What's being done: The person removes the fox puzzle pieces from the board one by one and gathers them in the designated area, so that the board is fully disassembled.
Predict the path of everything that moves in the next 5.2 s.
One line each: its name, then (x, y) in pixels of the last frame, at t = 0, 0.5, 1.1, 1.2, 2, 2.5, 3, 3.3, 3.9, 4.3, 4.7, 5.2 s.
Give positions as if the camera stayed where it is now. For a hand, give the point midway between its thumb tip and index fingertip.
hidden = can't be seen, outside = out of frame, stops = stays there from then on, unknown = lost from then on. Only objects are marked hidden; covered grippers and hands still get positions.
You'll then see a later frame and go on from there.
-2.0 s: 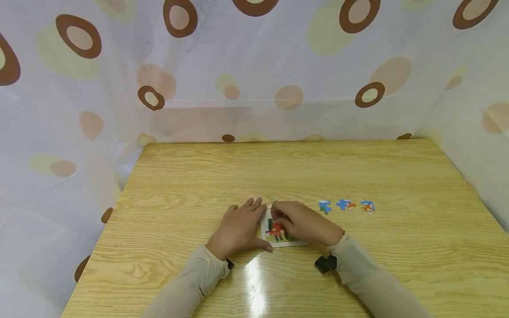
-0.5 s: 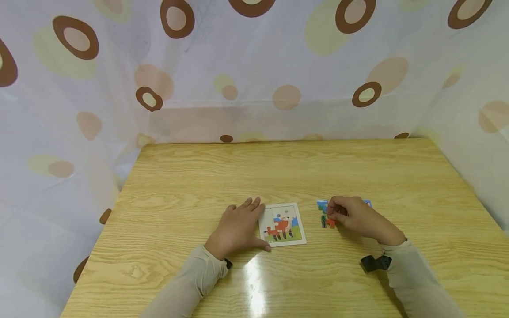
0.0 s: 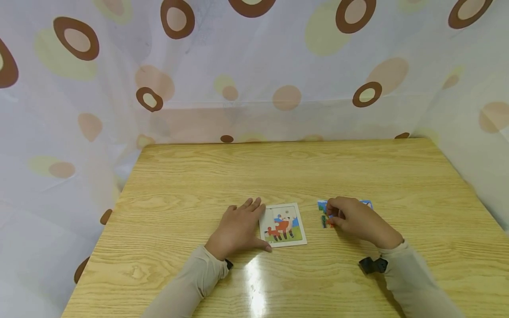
blue and orange puzzle piece with fox back: (282, 223) (282, 223) (282, 223) (282, 223) (279, 222) (279, 223) (279, 222) (280, 223) (285, 221) (289, 219) (303, 219) (316, 219)
right hand: (331, 217) (330, 218) (314, 212) (309, 211) (281, 217) (282, 218) (283, 218) (283, 215) (288, 210) (293, 209) (305, 208) (318, 209)

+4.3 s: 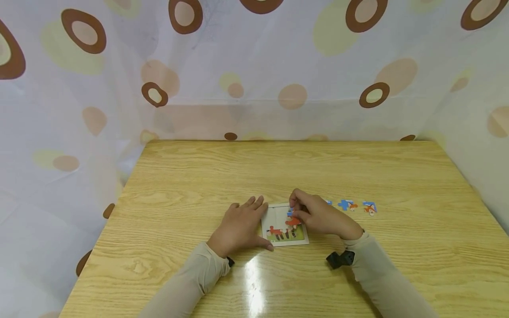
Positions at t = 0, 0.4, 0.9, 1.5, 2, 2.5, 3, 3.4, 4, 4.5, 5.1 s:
blue and orange puzzle piece with fox back: (293, 219) (307, 219) (320, 219) (349, 220) stops
right hand: (296, 208) (308, 208) (322, 209) (349, 211) (352, 213) (350, 214) (344, 210) (327, 205) (307, 207) (295, 216) (296, 220)

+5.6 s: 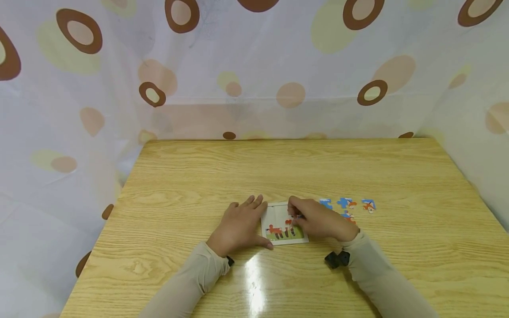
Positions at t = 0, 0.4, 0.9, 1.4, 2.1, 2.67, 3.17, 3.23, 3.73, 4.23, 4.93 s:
blue, white and orange puzzle piece with fox chest: (293, 220) (295, 219) (307, 210) (326, 211) (358, 214) (370, 221) (377, 224) stops
right hand: (296, 215) (299, 213) (309, 205) (327, 206) (360, 207) (373, 214) (375, 217) (375, 217) (367, 210) (352, 206) (333, 203)

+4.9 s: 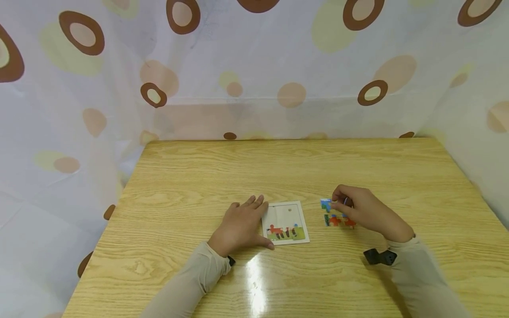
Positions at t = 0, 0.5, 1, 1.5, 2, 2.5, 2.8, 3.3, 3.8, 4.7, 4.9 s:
green corner puzzle piece with fox tail: (274, 233) (274, 233) (274, 233) (274, 233) (272, 234) (273, 234) (274, 233) (276, 234) (280, 233) (317, 232) (325, 237)
right hand: (334, 203) (312, 205) (293, 212) (279, 221) (277, 227) (277, 228) (278, 227) (278, 224) (283, 223) (319, 224) (326, 228)

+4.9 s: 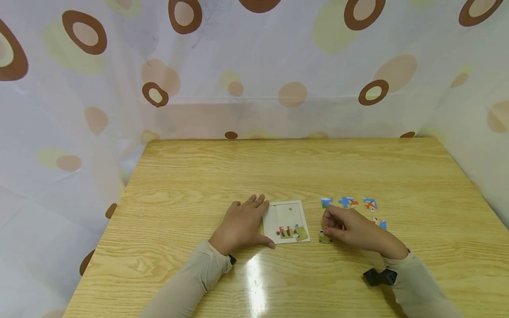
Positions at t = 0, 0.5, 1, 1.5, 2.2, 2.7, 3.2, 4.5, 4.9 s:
green corner puzzle piece with fox tail: (325, 236) (334, 241) (334, 242) (333, 243) (333, 246) (333, 246) hidden hidden hidden
right hand: (326, 227) (334, 230) (334, 230) (332, 231) (316, 223) (300, 220) (284, 223) (285, 232) (285, 232)

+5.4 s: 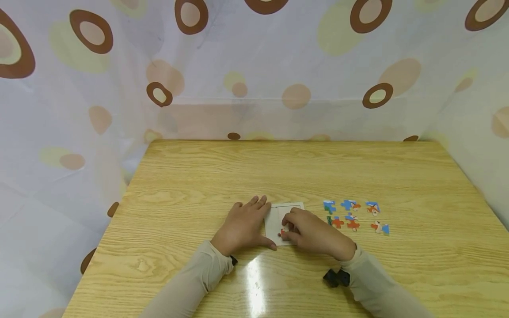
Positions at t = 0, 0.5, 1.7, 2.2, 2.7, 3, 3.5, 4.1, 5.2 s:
green puzzle piece with fox legs: (285, 234) (284, 234) (283, 233) (280, 229) (283, 227) (296, 227) (323, 224) (353, 230) (359, 242)
right hand: (287, 229) (287, 236) (285, 232) (281, 229) (284, 226) (295, 228) (320, 225) (347, 229) (353, 241)

